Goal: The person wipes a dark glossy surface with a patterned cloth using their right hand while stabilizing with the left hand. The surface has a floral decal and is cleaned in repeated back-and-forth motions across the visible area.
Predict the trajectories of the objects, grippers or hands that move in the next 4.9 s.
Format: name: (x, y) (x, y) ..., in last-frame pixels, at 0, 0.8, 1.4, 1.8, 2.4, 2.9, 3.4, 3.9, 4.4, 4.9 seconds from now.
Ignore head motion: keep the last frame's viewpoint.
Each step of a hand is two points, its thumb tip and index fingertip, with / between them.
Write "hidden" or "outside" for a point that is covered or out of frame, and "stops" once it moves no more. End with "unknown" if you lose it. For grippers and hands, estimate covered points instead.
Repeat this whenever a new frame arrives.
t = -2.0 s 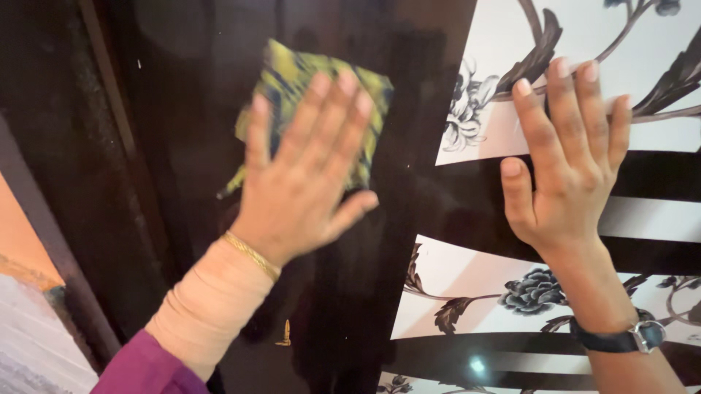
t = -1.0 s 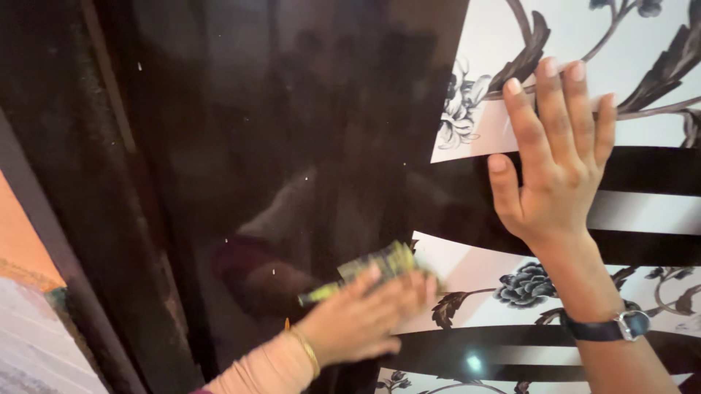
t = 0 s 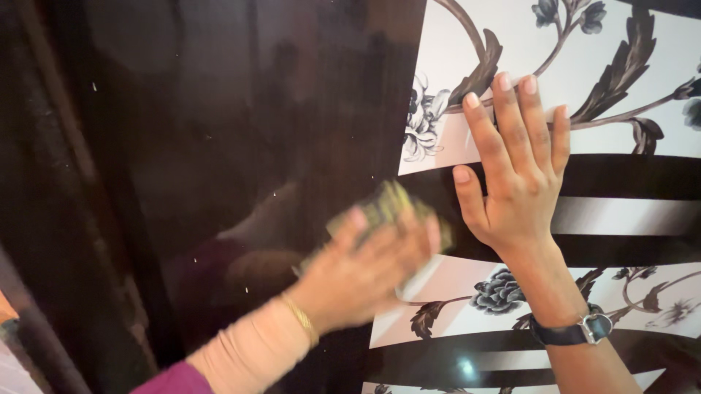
yellow and navy patterned cloth: (386, 224) (375, 301) (391, 268) (419, 166) (421, 148) (395, 165) (309, 323) (339, 271) (461, 134) (392, 255)
left hand: (397, 301)/(426, 236) (371, 311)/(402, 272) (305, 246)/(320, 197) (254, 201)/(233, 133) (260, 204)/(245, 134) (258, 201)/(244, 132) (258, 202)/(241, 134) (251, 205)/(233, 139) (254, 204)/(239, 141) (253, 204)/(238, 141)
right hand: (458, 159)/(470, 99) (466, 168)/(480, 106) (372, 289)/(362, 246) (394, 182)/(419, 118) (406, 175)/(397, 136) (400, 193)/(381, 155) (312, 339)/(280, 316) (337, 293)/(327, 270) (416, 189)/(426, 130) (396, 268)/(369, 250)

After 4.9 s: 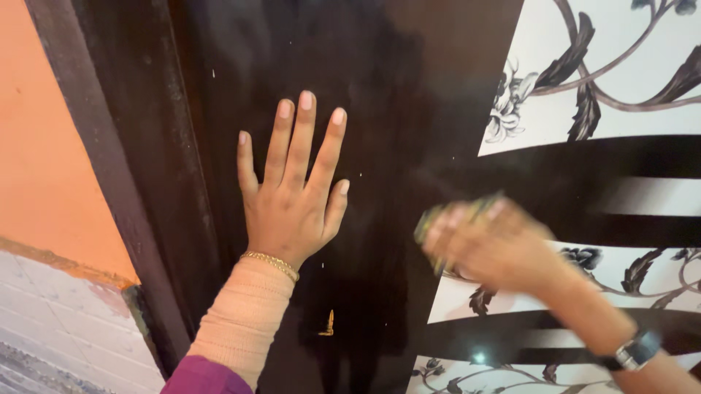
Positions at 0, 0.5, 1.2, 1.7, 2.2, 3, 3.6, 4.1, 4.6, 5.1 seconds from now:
yellow and navy patterned cloth: (460, 228) (366, 322) (362, 307) (452, 174) (509, 222) (385, 202) (406, 192) (473, 223) (529, 236) (397, 258)
left hand: (342, 177)/(340, 116) (341, 177)/(338, 116) (338, 181)/(335, 120) (338, 180)/(334, 119) (333, 206)/(319, 151) (319, 215)/(314, 163) (322, 214)/(314, 161) (329, 203)/(321, 151) (337, 206)/(330, 153) (329, 289)/(297, 257)
right hand: (462, 241)/(439, 223) (375, 330)/(346, 316) (367, 314)/(353, 304) (419, 210)/(434, 160) (472, 235)/(520, 205) (375, 230)/(352, 182) (386, 228)/(378, 173) (431, 247)/(466, 209) (491, 252)/(524, 217) (398, 286)/(387, 249)

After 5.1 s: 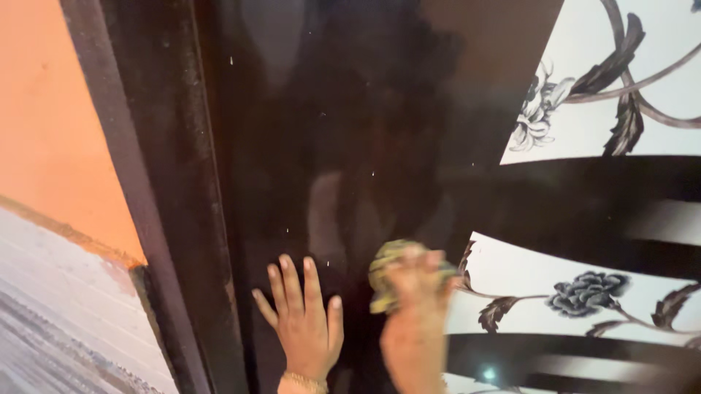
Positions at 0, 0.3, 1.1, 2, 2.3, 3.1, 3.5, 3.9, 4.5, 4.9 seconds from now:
yellow and navy patterned cloth: (407, 274) (509, 282) (371, 291) (485, 267) (359, 296) (373, 200) (425, 258) (431, 222) (391, 193) (417, 205)
left hand: (336, 296)/(308, 261) (352, 328)/(310, 287) (354, 319)/(311, 273) (363, 327)/(313, 276) (354, 331)/(311, 279) (445, 274)/(399, 206) (434, 305)/(443, 270) (446, 295)/(466, 224) (407, 276)/(426, 200) (426, 281)/(451, 203)
right hand: (407, 303)/(398, 263) (465, 307)/(494, 267) (351, 334)/(367, 285) (439, 310)/(455, 272) (349, 338)/(344, 297) (490, 269)/(521, 232) (488, 265)/(520, 230) (490, 269)/(521, 233) (487, 273)/(521, 235) (485, 272)/(518, 236)

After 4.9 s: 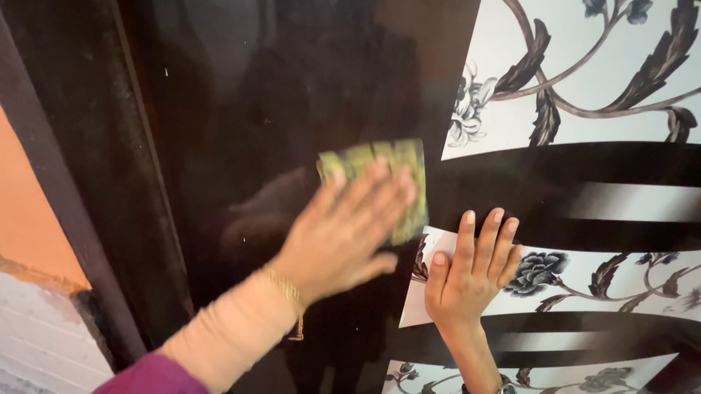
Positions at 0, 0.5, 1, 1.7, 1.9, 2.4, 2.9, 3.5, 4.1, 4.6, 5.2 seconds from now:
yellow and navy patterned cloth: (375, 192) (389, 252) (384, 225) (318, 282) (316, 296) (401, 261) (368, 120) (443, 194) (398, 198) (459, 164) (459, 157)
left hand: (390, 265)/(405, 187) (386, 312)/(421, 242) (385, 298)/(413, 230) (349, 332)/(345, 266) (334, 339)/(347, 284) (418, 307)/(430, 249) (424, 188)/(402, 111) (350, 240)/(353, 189) (273, 211)/(241, 154) (276, 216)/(243, 160) (277, 218)/(244, 162)
right hand: (444, 250)/(472, 213) (445, 251)/(472, 213) (448, 251)/(476, 214) (446, 251)/(473, 212) (445, 250)/(473, 211) (449, 254)/(471, 217) (442, 261)/(461, 225) (395, 248)/(422, 191) (367, 222)/(356, 192) (418, 191)/(411, 159) (427, 186)/(415, 159)

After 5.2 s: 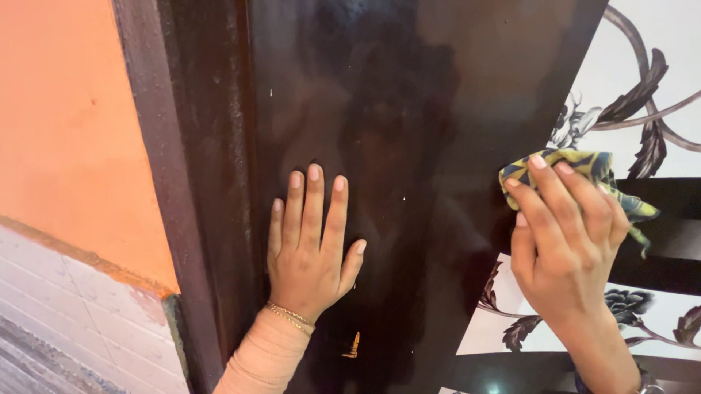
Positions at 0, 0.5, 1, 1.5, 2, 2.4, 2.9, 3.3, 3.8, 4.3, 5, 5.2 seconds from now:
yellow and navy patterned cloth: (567, 190) (555, 206) (554, 201) (533, 193) (466, 161) (422, 243) (392, 343) (405, 284) (447, 245) (533, 212) (559, 190) (418, 295)
left hand: (360, 236)/(339, 180) (359, 235)/(340, 179) (359, 237)/(339, 181) (360, 241)/(337, 184) (361, 270)/(328, 187) (345, 243)/(331, 188) (345, 236)/(336, 187) (349, 245)/(341, 188) (351, 240)/(343, 185) (353, 240)/(343, 186) (350, 245)/(340, 193) (349, 244)/(341, 195)
right hand: (524, 216)/(516, 188) (514, 223)/(513, 194) (526, 223)/(512, 195) (487, 221)/(494, 177) (410, 204)/(406, 151) (394, 273)/(376, 244) (372, 357)/(345, 342) (374, 297)/(360, 277) (414, 267)/(416, 237) (480, 247)/(481, 211) (499, 224)/(510, 178) (396, 309)/(382, 281)

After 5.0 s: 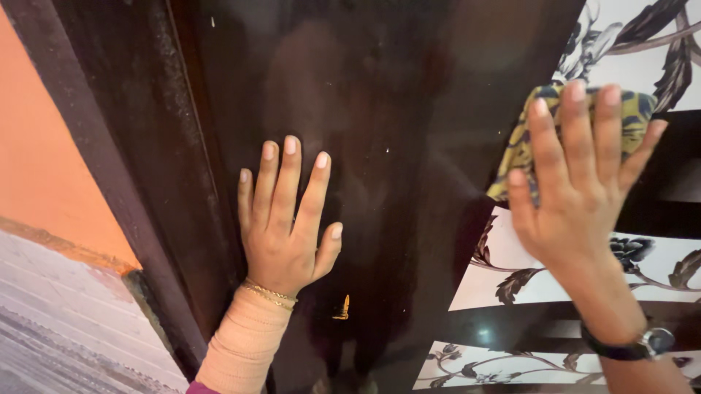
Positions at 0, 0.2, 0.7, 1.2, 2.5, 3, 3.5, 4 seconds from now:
yellow and navy patterned cloth: (570, 140) (413, 263) (443, 113) (334, 132) (442, 290) (465, 322) (538, 262) (541, 258)
left hand: (335, 215)/(321, 156) (335, 214)/(321, 158) (313, 237)/(289, 160) (212, 280)/(223, 147) (354, 208)/(353, 136) (349, 206)/(359, 144) stops
right hand: (500, 183)/(513, 129) (390, 278)/(373, 251) (389, 169)/(378, 105) (333, 183)/(285, 138) (427, 295)/(391, 284) (451, 333)/(420, 313) (502, 286)/(501, 241) (506, 273)/(515, 235)

